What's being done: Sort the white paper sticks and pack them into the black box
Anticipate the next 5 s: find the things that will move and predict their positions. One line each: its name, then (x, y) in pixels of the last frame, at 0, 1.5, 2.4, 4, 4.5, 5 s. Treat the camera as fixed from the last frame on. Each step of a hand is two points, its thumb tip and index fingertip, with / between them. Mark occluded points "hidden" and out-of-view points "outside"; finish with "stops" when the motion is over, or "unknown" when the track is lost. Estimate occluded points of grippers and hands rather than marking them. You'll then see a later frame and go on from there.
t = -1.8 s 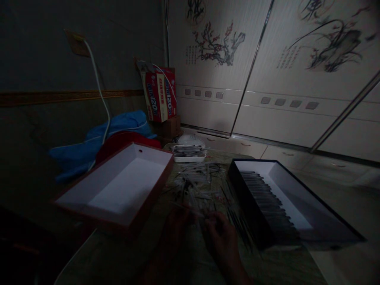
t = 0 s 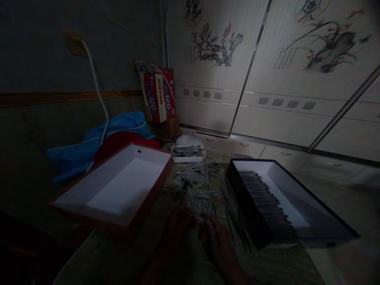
clear plastic pen: (195, 215) (215, 211) (198, 224) (198, 221) (272, 197) (274, 210)
left hand: (192, 212)/(191, 213) (187, 212)/(192, 201) (182, 203)/(181, 201) (188, 205)/(193, 209) unknown
right hand: (208, 222)/(204, 232) (219, 218)/(216, 218) (202, 236)/(198, 233) (200, 226)/(193, 241) (289, 203)/(281, 199) (287, 209)/(283, 209)

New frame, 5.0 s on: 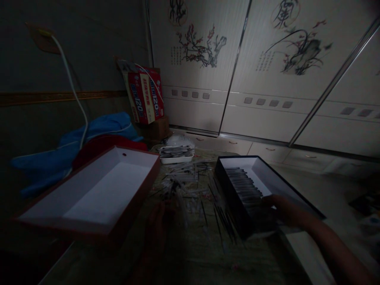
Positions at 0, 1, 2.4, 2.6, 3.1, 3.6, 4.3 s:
thin dark pen refill: hidden hidden (218, 216) (217, 214) (216, 224) (222, 222) (222, 209)
left hand: (166, 203)/(169, 203) (172, 206)/(173, 206) (183, 218)/(188, 209) (183, 216)/(187, 210) (182, 215)/(183, 210) (180, 214)/(182, 210) (184, 219)/(188, 215)
right hand: (267, 200)/(264, 201) (190, 206)/(189, 206) (219, 222)/(219, 227) (216, 220)/(218, 225) (219, 233)/(221, 236) (222, 238)/(225, 240) (218, 210)/(217, 211)

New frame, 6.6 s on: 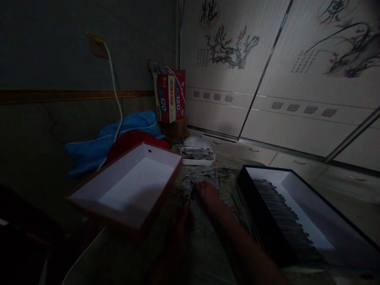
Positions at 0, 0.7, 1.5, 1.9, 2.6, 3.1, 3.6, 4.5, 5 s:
clear plastic pen barrel: (198, 187) (214, 218) (213, 223) (212, 221) (213, 222) (212, 222) (213, 222) (233, 217) (234, 218)
right hand: (199, 192)/(195, 194) (223, 225)/(221, 222) (222, 226)/(218, 236) (223, 228)/(217, 226) (222, 230)/(218, 234) (221, 231)/(217, 234) (222, 231)/(217, 237) (241, 222)/(236, 218) (242, 225)/(236, 218)

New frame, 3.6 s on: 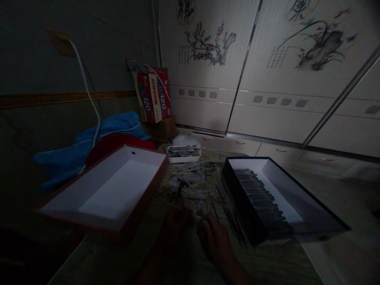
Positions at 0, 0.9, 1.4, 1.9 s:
clear plastic pen barrel: (196, 215) (215, 208) (216, 209) (196, 219)
left hand: (189, 211)/(190, 212) (198, 205)/(204, 206) (199, 200)/(203, 201) (181, 200)/(182, 197)
right hand: (204, 222)/(200, 229) (222, 211)/(219, 208) (223, 214)/(220, 208) (201, 229)/(198, 230)

